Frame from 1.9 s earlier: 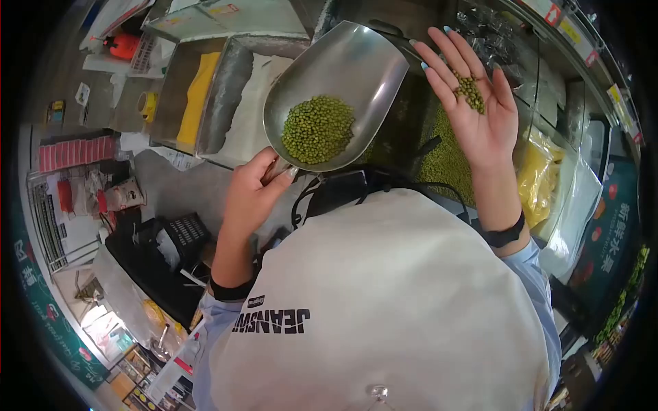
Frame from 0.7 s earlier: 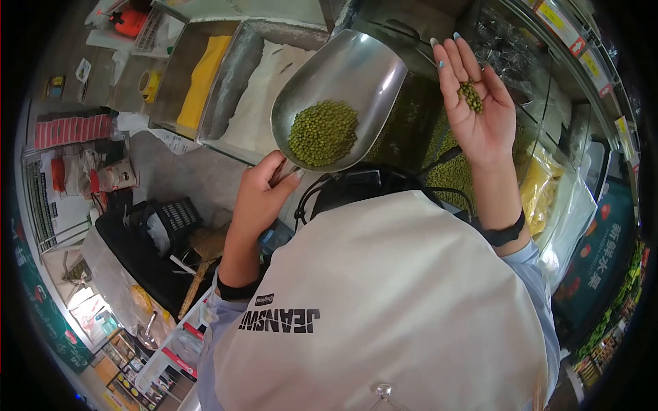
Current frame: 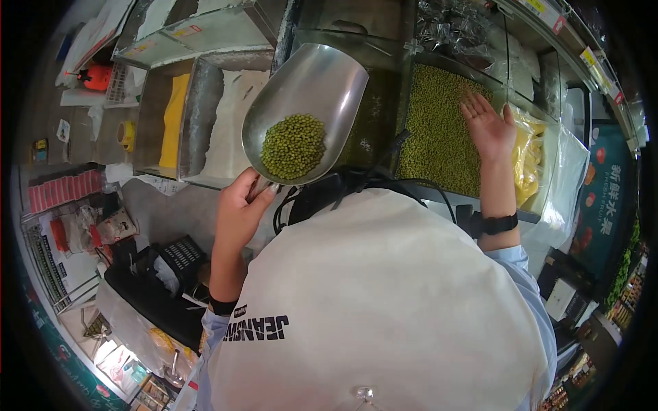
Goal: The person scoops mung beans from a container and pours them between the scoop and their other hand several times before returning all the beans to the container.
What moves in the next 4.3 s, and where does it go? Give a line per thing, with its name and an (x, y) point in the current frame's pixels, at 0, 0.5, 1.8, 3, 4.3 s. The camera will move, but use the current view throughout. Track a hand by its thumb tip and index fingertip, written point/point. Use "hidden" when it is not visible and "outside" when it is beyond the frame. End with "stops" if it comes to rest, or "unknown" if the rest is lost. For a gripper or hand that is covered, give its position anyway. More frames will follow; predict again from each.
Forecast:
metal scoop: (302, 115) (306, 116) (298, 124) (305, 126) (302, 131)
scoopful of mung beans: (293, 147) (288, 142) (306, 139) (309, 145) (305, 149)
left hand: (273, 189)/(270, 171) (263, 189)/(258, 173) (235, 186)/(226, 165) (260, 199)/(254, 179) (256, 206)/(248, 185)
right hand: (504, 102)/(473, 93) (454, 74)/(426, 72) (380, 59)/(348, 53) (409, 50)/(358, 35) (406, 49)/(346, 41)

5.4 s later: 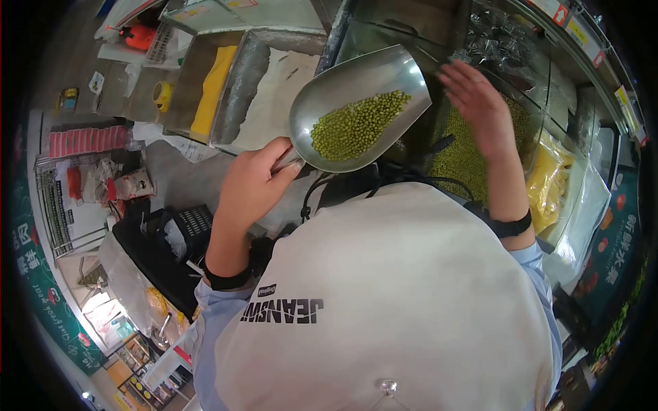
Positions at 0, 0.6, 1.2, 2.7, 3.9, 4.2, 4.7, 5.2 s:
metal scoop: (356, 111) (354, 117) (353, 112) (347, 111) (348, 106) (352, 113) (334, 116) (337, 118)
scoopful of mung beans: (355, 127) (359, 131) (372, 119) (359, 125) (350, 127) (347, 132) (329, 136) (335, 136)
left hand: (294, 166)/(290, 149) (290, 173)/(286, 154) (288, 170)/(286, 150) (289, 179)/(286, 158) (297, 176)/(297, 156) (292, 172)/(290, 153) (279, 172)/(274, 158) (280, 174)/(274, 161)
right hand: (479, 74)/(454, 61) (428, 61)/(394, 52) (451, 53)/(411, 34) (463, 47)/(402, 28) (520, 120)/(505, 114) (466, 77)/(436, 71) (404, 70)/(377, 74) (405, 68)/(374, 66)

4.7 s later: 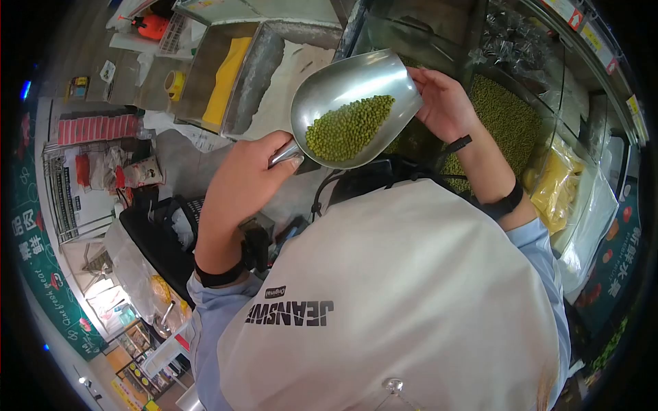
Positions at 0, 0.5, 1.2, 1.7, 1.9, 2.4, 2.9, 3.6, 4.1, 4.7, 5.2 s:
scoopful of mung beans: (347, 128) (352, 129) (354, 127) (354, 126) (355, 127) (359, 127) (361, 127) (360, 130) (356, 134) (350, 135) (349, 137)
left hand: (294, 163)/(290, 148) (295, 164)/(289, 152) (300, 167)/(296, 148) (298, 166)/(293, 148) (298, 167)/(292, 147) (306, 161)/(301, 148) (307, 163)/(302, 149) (305, 166)/(302, 149) (305, 170)/(301, 156) (300, 174)/(298, 158) (300, 175)/(298, 159)
right hand: (422, 67)/(396, 70) (424, 65)/(393, 62) (431, 64)/(400, 58) (423, 70)/(398, 65) (420, 76)/(396, 67) (412, 86)/(395, 66) (419, 94)/(396, 69) (415, 91)/(399, 66) (418, 79)/(403, 64) (426, 85)/(413, 71) (446, 84)/(432, 70)

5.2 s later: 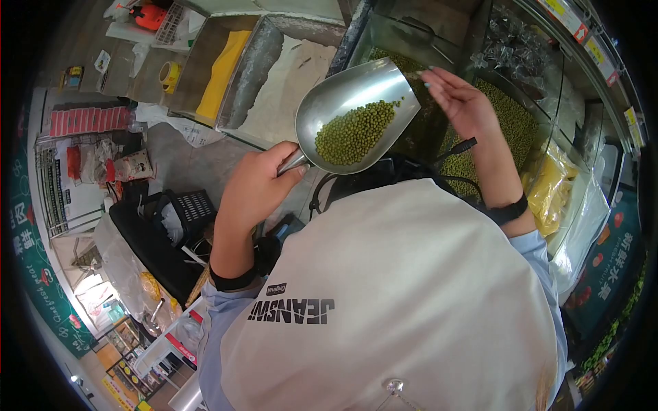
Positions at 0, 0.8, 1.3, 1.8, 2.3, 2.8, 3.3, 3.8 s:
metal scoop: (355, 117) (372, 114) (378, 116) (381, 110) (386, 105) (365, 93) (384, 104) (380, 106)
scoopful of mung beans: (353, 134) (369, 131) (375, 132) (390, 121) (402, 116) (383, 102) (387, 121) (384, 121)
left hand: (302, 171)/(300, 154) (311, 163)/(307, 146) (315, 163)/(311, 150) (316, 152)/(310, 139) (318, 155)/(315, 136) (310, 159)/(306, 141) (320, 166)/(318, 144) (319, 168)/(317, 147)
right hand: (450, 86)/(436, 71) (407, 96)/(404, 66) (430, 81)/(412, 75) (448, 69)/(418, 63) (467, 67)/(441, 49) (495, 68)/(485, 45) (501, 63)/(478, 28) (495, 63)/(474, 28)

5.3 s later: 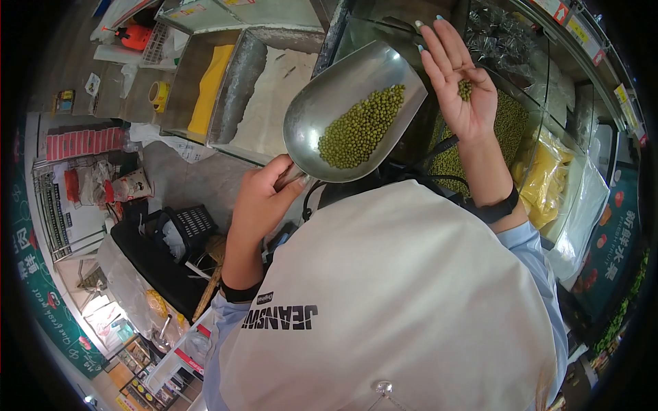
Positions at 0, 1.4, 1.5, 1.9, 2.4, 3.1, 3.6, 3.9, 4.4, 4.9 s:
metal scoop: (352, 113) (361, 112) (361, 112) (362, 116) (364, 110) (356, 109) (349, 111) (349, 115) (338, 120) (338, 121)
left hand: (302, 181)/(299, 162) (306, 174)/(301, 161) (306, 174)/(303, 160) (299, 173)/(298, 154) (299, 158)/(292, 141) (282, 166)/(278, 143) (287, 170)/(282, 148) (283, 177)/(279, 154) (278, 183)/(274, 162) (280, 181)/(276, 163)
right hand: (478, 72)/(447, 21) (528, 132)/(503, 111) (528, 131)/(502, 113) (492, 78)/(459, 68) (432, 64)/(400, 55) (440, 60)/(406, 44) (442, 59)/(402, 43) (448, 57)/(409, 40) (434, 75)/(424, 80) (512, 106)/(500, 102)

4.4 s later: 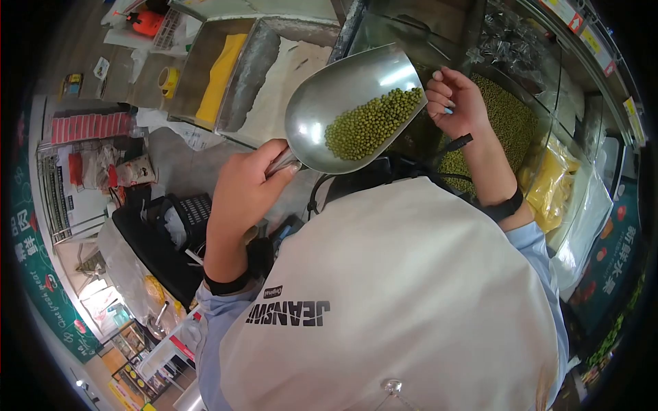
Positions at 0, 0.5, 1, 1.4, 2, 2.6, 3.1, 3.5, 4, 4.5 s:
metal scoop: (353, 110) (353, 111) (357, 115) (356, 118) (360, 100) (364, 94) (358, 93) (371, 93) (376, 96) (376, 100)
scoopful of mung beans: (369, 124) (368, 126) (371, 131) (368, 133) (375, 112) (383, 107) (346, 120) (354, 118) (361, 122) (361, 126)
left hand: (289, 170)/(286, 149) (291, 169)/(288, 150) (294, 171)/(291, 153) (295, 173)/(292, 154) (305, 157)/(301, 140) (313, 163)/(311, 142) (310, 165)/(306, 147) (314, 162)/(311, 141) (318, 163)/(313, 142) (317, 165)/(314, 145)
right hand: (450, 73)/(440, 77) (523, 110)/(512, 105) (426, 90)/(417, 73) (427, 88)/(419, 72) (437, 57)/(403, 55) (472, 54)/(455, 34) (478, 47)/(445, 17) (473, 49)/(430, 23) (476, 45)/(427, 22) (474, 47)/(425, 26)

